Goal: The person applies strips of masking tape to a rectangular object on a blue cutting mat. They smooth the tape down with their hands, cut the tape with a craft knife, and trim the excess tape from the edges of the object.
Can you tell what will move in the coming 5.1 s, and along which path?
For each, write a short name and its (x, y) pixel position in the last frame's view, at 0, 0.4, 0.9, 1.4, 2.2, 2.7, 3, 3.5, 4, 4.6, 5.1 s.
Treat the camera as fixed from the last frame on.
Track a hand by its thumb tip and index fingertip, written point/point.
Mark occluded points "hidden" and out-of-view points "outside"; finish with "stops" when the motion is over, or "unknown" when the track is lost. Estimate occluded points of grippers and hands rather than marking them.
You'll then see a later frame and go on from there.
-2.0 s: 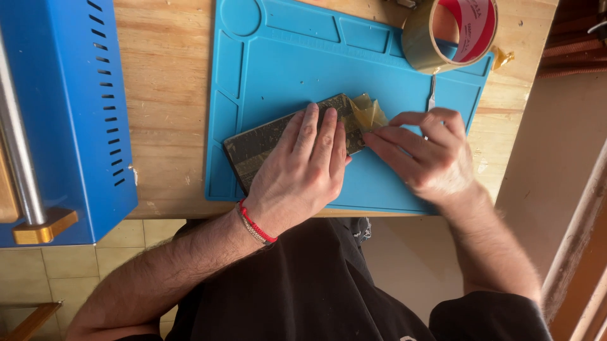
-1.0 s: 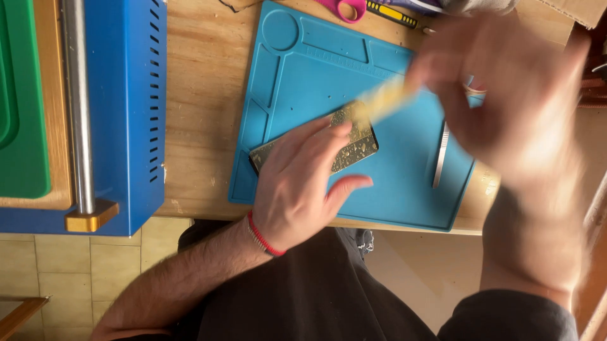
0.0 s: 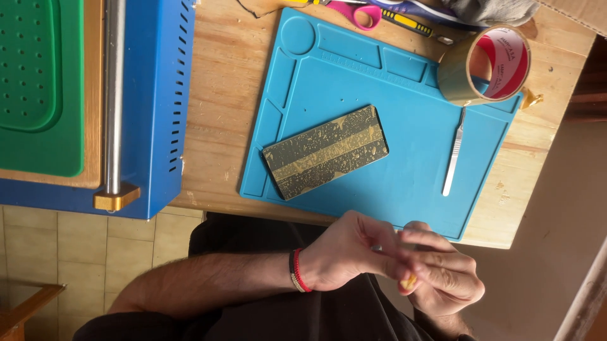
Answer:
tape-covered rectangular phone screen: (325, 152) (325, 152) (325, 152) (342, 161) (359, 145) (356, 146) (359, 145) (358, 159) (388, 169) (368, 134) (361, 133)
metal craft knife: (455, 152) (455, 152) (455, 152) (455, 152) (455, 152) (455, 152) (455, 152) (458, 149) (503, 193) (472, 209) (439, 198)
left hand: (409, 281)/(399, 269) (380, 295)/(361, 286) (349, 184)/(314, 115) (339, 168)/(317, 162) (353, 204)/(339, 173) (311, 132)/(334, 111) (330, 145)/(338, 118) (349, 145)/(356, 133) (353, 152)/(348, 151) (352, 177)/(348, 165) (361, 210)/(360, 190)
right hand: (403, 284)/(411, 270) (407, 277)/(409, 296) (388, 217)/(380, 209) (371, 212)/(364, 210) (403, 264)/(404, 263) (360, 229)/(373, 181) (326, 201)/(341, 127) (458, 152)/(464, 157) (502, 201)/(501, 198) (507, 198)/(478, 200) (430, 187)/(428, 183)

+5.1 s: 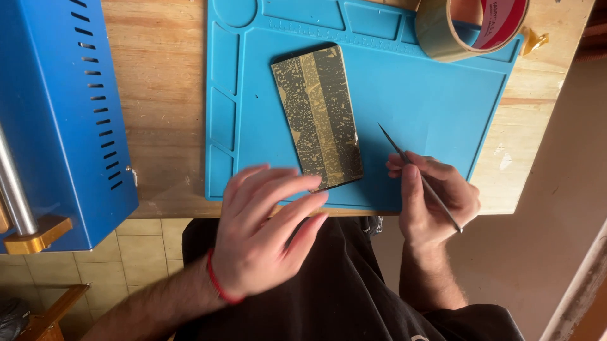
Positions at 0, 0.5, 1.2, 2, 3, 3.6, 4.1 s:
tape-covered rectangular phone screen: (318, 117) (315, 116) (318, 119) (329, 120) (331, 119) (312, 109) (309, 108)
metal craft knife: (422, 179) (409, 189) (394, 182) (398, 179) (386, 176) (430, 185) (347, 200)
left hand: (328, 208)/(324, 186) (359, 182)/(343, 92) (359, 172)/(362, 109) (357, 180)/(354, 96) (364, 172)/(356, 95) (285, 188)/(342, 102) (326, 203)/(339, 93)
right hand: (411, 167)/(409, 161) (393, 169)/(397, 166) (386, 157)/(386, 155) (389, 150)/(390, 147) (379, 153)/(380, 148) (417, 167)/(416, 162) (336, 179)/(334, 175)

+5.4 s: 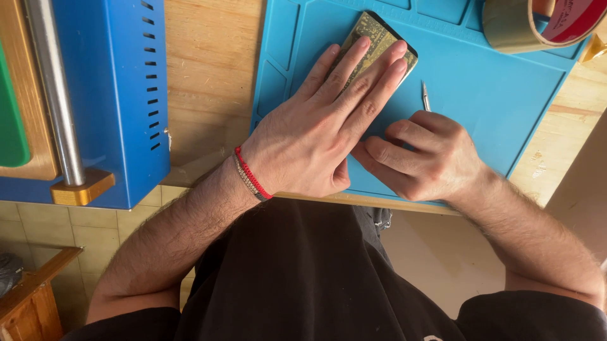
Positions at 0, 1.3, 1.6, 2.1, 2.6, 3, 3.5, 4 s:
tape-covered rectangular phone screen: (353, 87) (355, 90) (355, 90) (355, 90) (362, 97) (351, 121) (345, 137) (333, 139)
metal craft knife: (430, 123) (430, 123) (430, 123) (430, 123) (437, 137) (441, 145) (444, 138) (443, 159)
small tape scrap: hidden (371, 142) (459, 171) (505, 155) stops
left hand: (338, 150)/(401, 65) (342, 152)/(400, 65) (364, 153)/(403, 77) (347, 123)/(332, 82) (364, 159)/(329, 94) (325, 104)/(289, 40) (363, 93)/(351, 52) (422, 126)/(421, 131)
right hand: (362, 132)/(371, 149) (391, 134)/(384, 134) (465, 163)/(479, 178) (559, 175)/(571, 114) (438, 149)/(449, 145) (440, 150)/(450, 147) (427, 142)/(442, 139) (436, 157)/(437, 161)

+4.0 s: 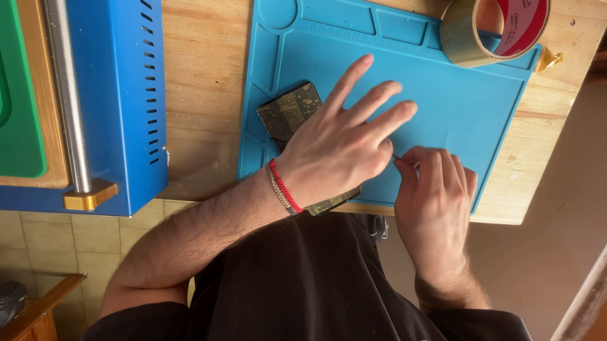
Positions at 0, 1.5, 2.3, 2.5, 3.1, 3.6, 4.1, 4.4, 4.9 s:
tape-covered rectangular phone screen: (309, 149) (334, 143) (337, 144) (337, 144) (336, 148) (328, 145) stops
metal craft knife: (400, 159) (384, 170) (367, 169) (367, 170) (395, 175) (402, 185) (389, 196) (409, 214) (421, 170)
left hand: (386, 132)/(386, 137) (346, 183)/(350, 168) (355, 191)/(333, 169) (358, 192)/(333, 169) (355, 193)/(333, 169) (335, 157)/(333, 106) (361, 180)/(356, 91) (361, 179)/(355, 91) (329, 213)/(351, 143)
right hand: (407, 161)/(408, 164) (379, 157)/(379, 154) (363, 155)/(363, 155) (362, 156)/(362, 158) (388, 162)/(390, 160) (394, 176)/(397, 172) (376, 183)/(374, 181) (396, 201)/(396, 200) (420, 157)/(414, 150)

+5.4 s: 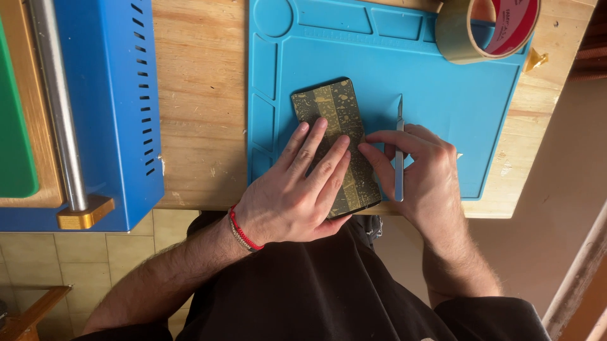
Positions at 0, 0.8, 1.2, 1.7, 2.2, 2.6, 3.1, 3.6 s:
tape-covered rectangular phone screen: (335, 149) (334, 144) (334, 144) (334, 144) (334, 144) (334, 144) (338, 139) (345, 137)
metal craft knife: (399, 149) (458, 167) (398, 147) (394, 134) (470, 156) (527, 134) (416, 192) (408, 190)
small tape scrap: hidden (363, 153) (363, 150) (361, 147) (428, 149) (448, 127) stops
left hand: (355, 213)/(349, 153) (350, 206)/(348, 153) (349, 206)/(348, 157) (346, 210)/(360, 151) (352, 209)/(358, 156) (356, 211)/(364, 155) (371, 197)/(360, 151) (403, 188)/(369, 139)
right hand: (363, 146)/(366, 140) (424, 155)/(424, 159) (373, 143)/(370, 143) (375, 138)/(364, 142) (436, 144)/(438, 149) (444, 125)/(490, 140) (411, 186)/(417, 178) (402, 171)/(404, 173)

